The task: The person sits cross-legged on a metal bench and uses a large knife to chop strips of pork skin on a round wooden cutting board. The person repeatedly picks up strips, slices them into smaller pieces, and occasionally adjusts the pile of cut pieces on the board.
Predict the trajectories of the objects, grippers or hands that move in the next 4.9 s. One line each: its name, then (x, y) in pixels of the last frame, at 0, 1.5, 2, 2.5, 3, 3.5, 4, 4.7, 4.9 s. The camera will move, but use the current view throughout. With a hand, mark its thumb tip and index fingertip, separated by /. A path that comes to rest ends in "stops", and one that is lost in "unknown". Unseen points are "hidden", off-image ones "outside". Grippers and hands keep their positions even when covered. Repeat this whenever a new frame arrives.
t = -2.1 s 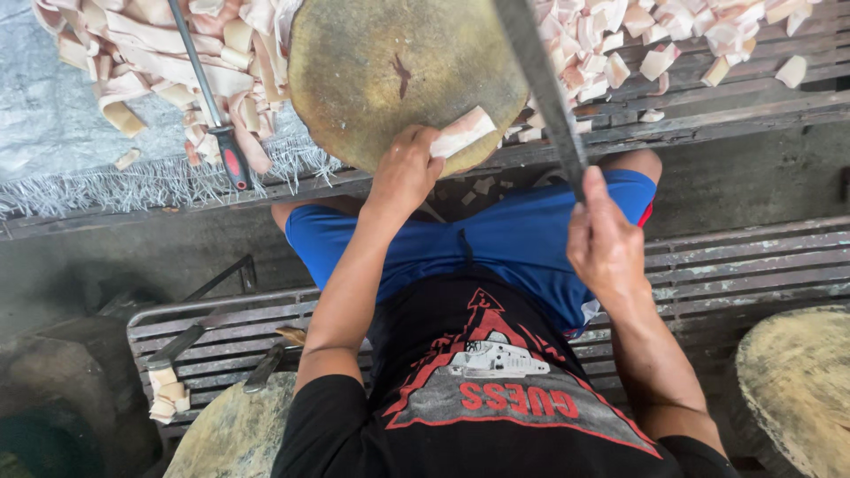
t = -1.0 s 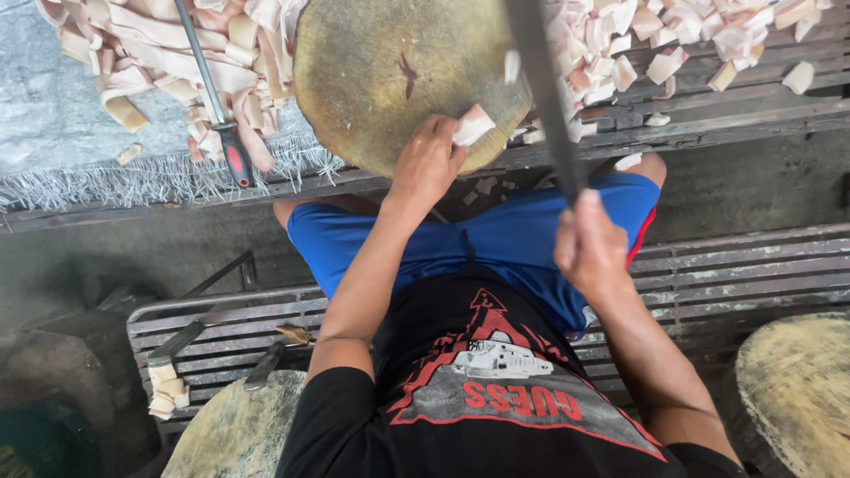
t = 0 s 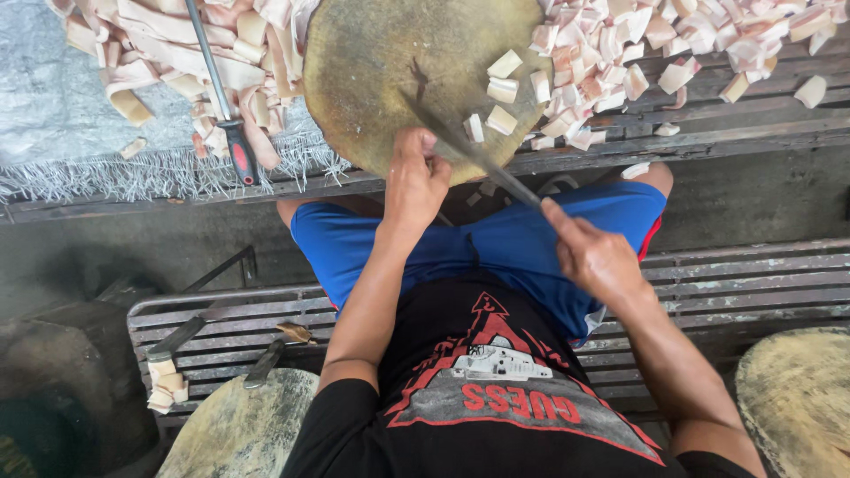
large knife: (489, 167) hidden hidden (485, 26) (485, 26) (504, 68) (519, 99) (552, 95) (571, 97)
bunch of pork skin strips: hidden hidden outside outside (353, 35) (364, 33) (362, 44) (353, 41) (354, 41)

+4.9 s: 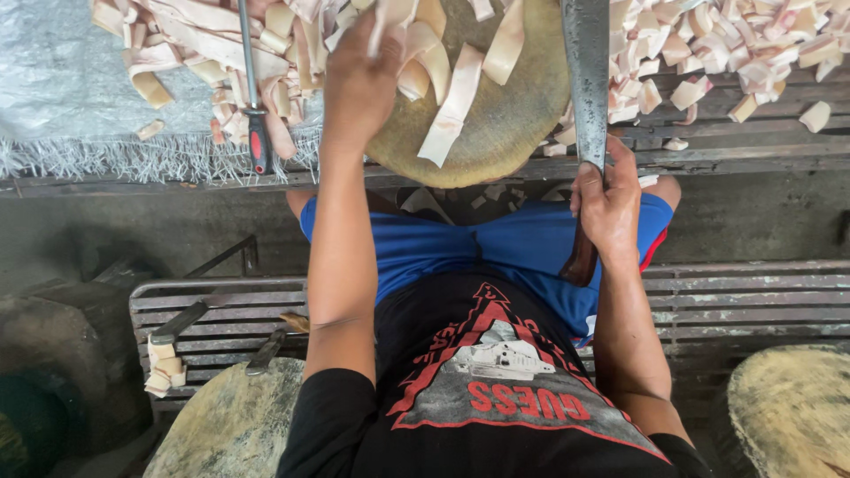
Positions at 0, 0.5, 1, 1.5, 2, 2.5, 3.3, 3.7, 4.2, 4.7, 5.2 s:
large knife: (590, 113) (527, 122) (519, 125) (576, 119) (609, 123) (622, 117) (574, 124) (568, 129) (575, 120) (586, 127) (546, 141)
bunch of pork skin strips: (392, 46) (410, 43) stops
long pale pork skin strip: (452, 105) (480, 114) (485, 113) (432, 55) hidden hidden hidden hidden hidden hidden hidden
pinkish pork skin strip: (505, 44) (505, 44) (505, 44) (505, 44) (549, 29) (521, 117) (518, 122) (510, 129) (513, 130) (511, 127) (525, 119)
left hand: (402, 42)/(384, 11) (481, 119)/(450, 73) (484, 101)/(478, 104) (500, 80)/(460, 32) (506, 76)/(532, 37) (467, 141)/(507, 134) (465, 154)/(477, 139) (479, 147)/(488, 139) (494, 142)/(502, 133) (496, 147)/(502, 131) (443, 100)/(400, 46)
right hand: (584, 167)/(597, 138) (555, 199)/(565, 154) (549, 211)/(550, 166) (584, 195)/(604, 150) (613, 202)/(641, 159) (630, 210)/(661, 176) (605, 225)/(621, 186) (604, 224)/(617, 186) (607, 227)/(622, 189) (605, 229)/(626, 194) (583, 243)/(594, 204)

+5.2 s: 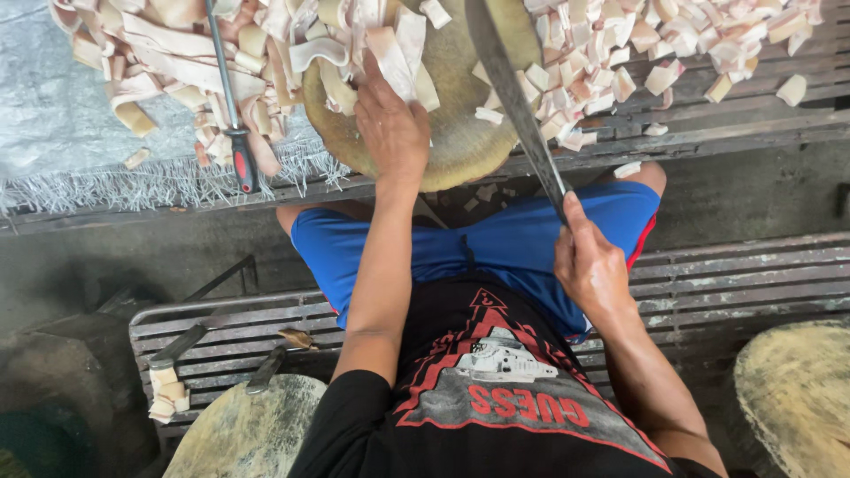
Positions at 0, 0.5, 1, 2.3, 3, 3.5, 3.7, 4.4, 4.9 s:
large knife: (529, 133) (594, 79) (574, 96) (583, 94) (572, 101) (528, 114) (557, 104) (593, 109) (579, 119)
narrow pork skin strip: hidden (420, 40) (455, 69) (506, 121) (505, 124) (496, 124) (480, 129) (482, 124) (488, 125)
left hand: (413, 102)/(362, 54) (426, 68)/(394, 26) (416, 102)/(435, 63) (504, 119)/(503, 94) (469, 161)/(466, 129) (458, 160)/(464, 138) (441, 161)/(452, 144) (455, 155)/(461, 119) (458, 148)/(468, 135)
right hand: (562, 234)/(569, 194) (607, 158)/(617, 118) (592, 174)/(605, 133) (597, 194)/(616, 153) (591, 208)/(604, 172) (577, 212)/(583, 172) (590, 209)/(601, 169) (596, 208)/(618, 178) (592, 215)/(608, 182)

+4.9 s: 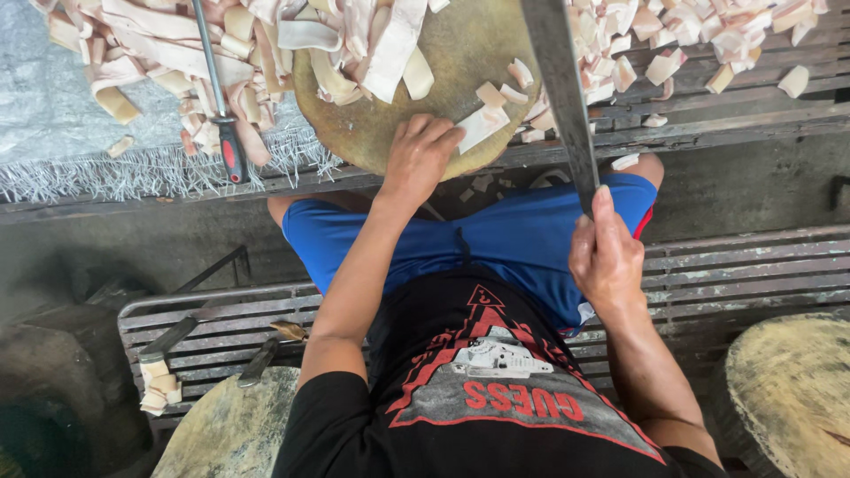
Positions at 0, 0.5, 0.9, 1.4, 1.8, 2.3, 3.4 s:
large knife: (570, 119) (547, 116) (517, 138) (592, 51) (598, 92) (510, 160) (597, 96)
wide white pork skin strip: (394, 48) (394, 48) (394, 48) (405, 38) (466, 87) (381, 85) (492, 108)
left hand: (448, 148)/(458, 135) (451, 144)/(458, 137) (426, 120)/(425, 100) (402, 79)/(388, 52) (453, 89)/(456, 73) (376, 76)/(376, 57) (457, 113)/(459, 95)
right hand: (583, 217)/(599, 184) (576, 225)/(591, 192) (560, 242)/(564, 202) (614, 137)/(621, 94) (603, 170)/(620, 127) (570, 232)/(566, 192) (609, 183)/(624, 144)

